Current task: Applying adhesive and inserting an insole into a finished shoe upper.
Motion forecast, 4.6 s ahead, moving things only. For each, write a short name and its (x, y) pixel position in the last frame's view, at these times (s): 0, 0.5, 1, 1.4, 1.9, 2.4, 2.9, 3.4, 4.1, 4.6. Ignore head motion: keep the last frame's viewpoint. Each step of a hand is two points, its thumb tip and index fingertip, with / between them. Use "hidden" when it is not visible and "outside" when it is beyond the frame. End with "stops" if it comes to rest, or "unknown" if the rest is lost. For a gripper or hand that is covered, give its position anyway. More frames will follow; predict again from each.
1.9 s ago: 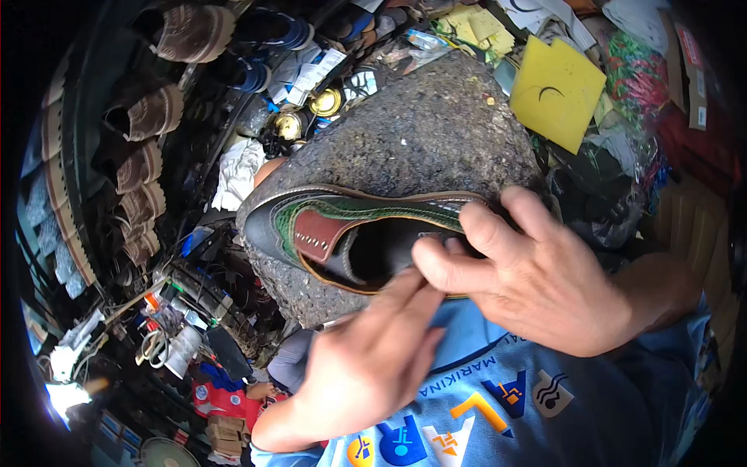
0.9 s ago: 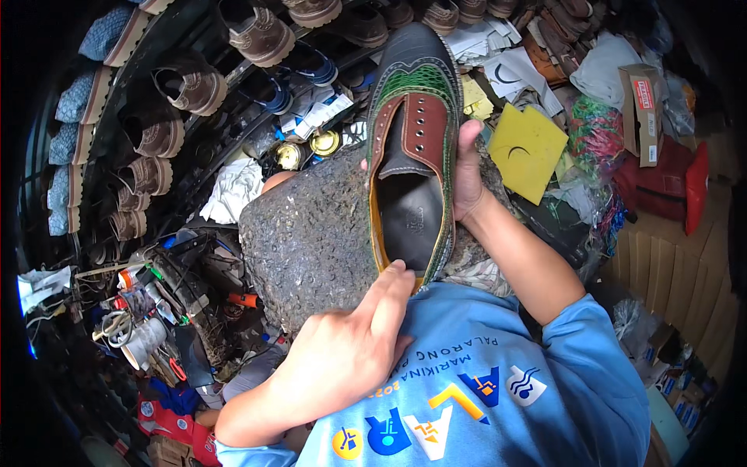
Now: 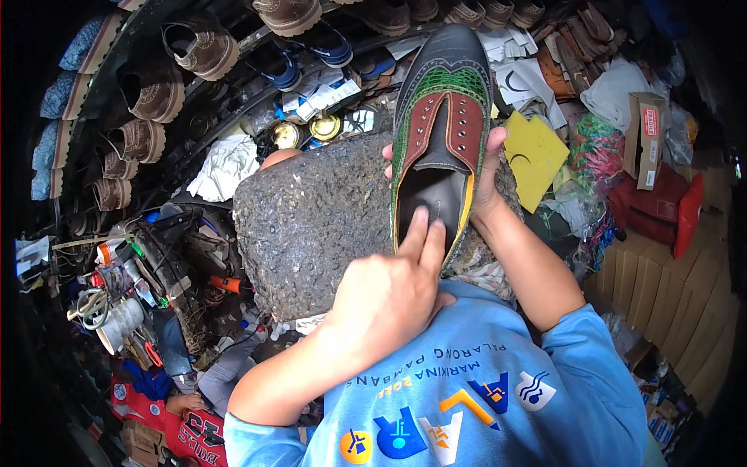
green, brown and black leather brogue shoe: (439, 152) (425, 143) (426, 142) (427, 131) (435, 131) (442, 132) (436, 147) (431, 156) (432, 150) (450, 161)
left hand: (445, 298)/(431, 229) (471, 262)/(429, 192) (474, 250)/(424, 183) (470, 215)/(427, 154) (478, 251)/(444, 179) (480, 243)/(457, 183) (452, 297)/(442, 224) (432, 286)/(424, 228) (437, 292)/(434, 218) (413, 298)/(426, 249)
right hand: (514, 130)/(412, 114) (494, 114)/(406, 105) (489, 114)/(400, 109) (487, 105)/(397, 111) (506, 115)/(406, 109) (512, 119)/(415, 122) (507, 124)/(404, 117) (499, 132)/(406, 116) (496, 127)/(405, 110) (522, 134)/(407, 123)

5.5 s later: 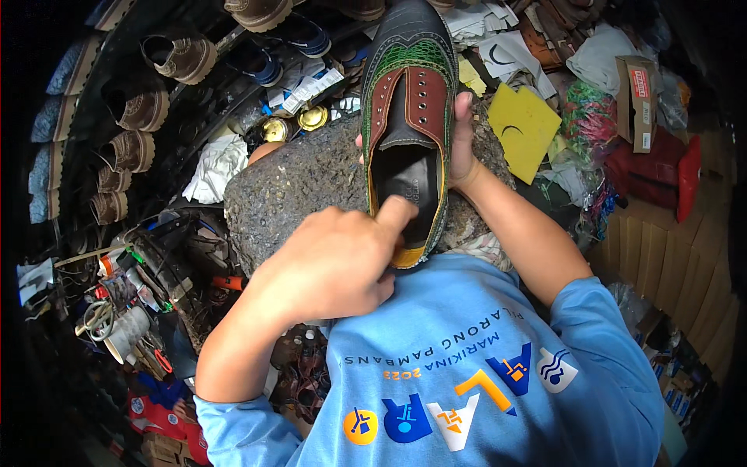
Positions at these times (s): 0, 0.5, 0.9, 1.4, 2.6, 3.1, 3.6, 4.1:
green, brown and black leather brogue shoe: (409, 134) (402, 123) (385, 135) (389, 125) (399, 115) (395, 117) (390, 125) (397, 126)
left hand: (373, 276)/(395, 212) (402, 260)/(408, 219) (431, 245)/(428, 227) (418, 248)/(416, 245) (446, 252)/(387, 180) (438, 260)/(404, 219) (434, 283)/(397, 225) (449, 278)/(407, 200)
right hand: (476, 94)/(386, 85) (462, 76)/(377, 82) (439, 165)/(427, 151) (431, 189)/(424, 177) (459, 79)/(370, 85) (455, 78)/(369, 86) (448, 80)/(366, 89) (461, 85)/(366, 96)

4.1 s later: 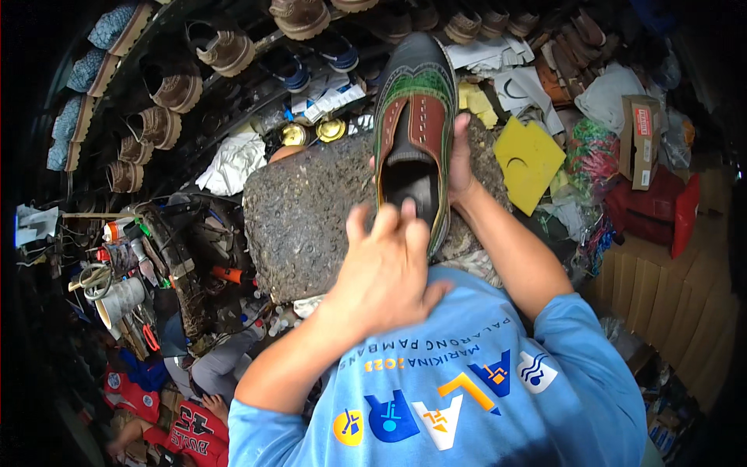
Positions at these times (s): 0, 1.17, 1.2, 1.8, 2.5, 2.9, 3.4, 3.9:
green, brown and black leather brogue shoe: (413, 146) (416, 143) (418, 144) (420, 149) (422, 138) (430, 128) (423, 139) (421, 143)
left hand: (445, 286)/(414, 210) (439, 270)/(431, 210) (442, 264)/(435, 211) (412, 285)/(420, 250) (450, 262)/(442, 210) (479, 225)/(443, 165) (430, 275)/(429, 210) (443, 294)/(410, 232)
right hand: (473, 116)/(388, 117) (482, 116)/(395, 113) (483, 115)/(393, 114) (486, 120)/(391, 116) (484, 113)/(393, 120) (487, 115)/(407, 115) (484, 119)/(395, 121) (464, 120)/(400, 111)

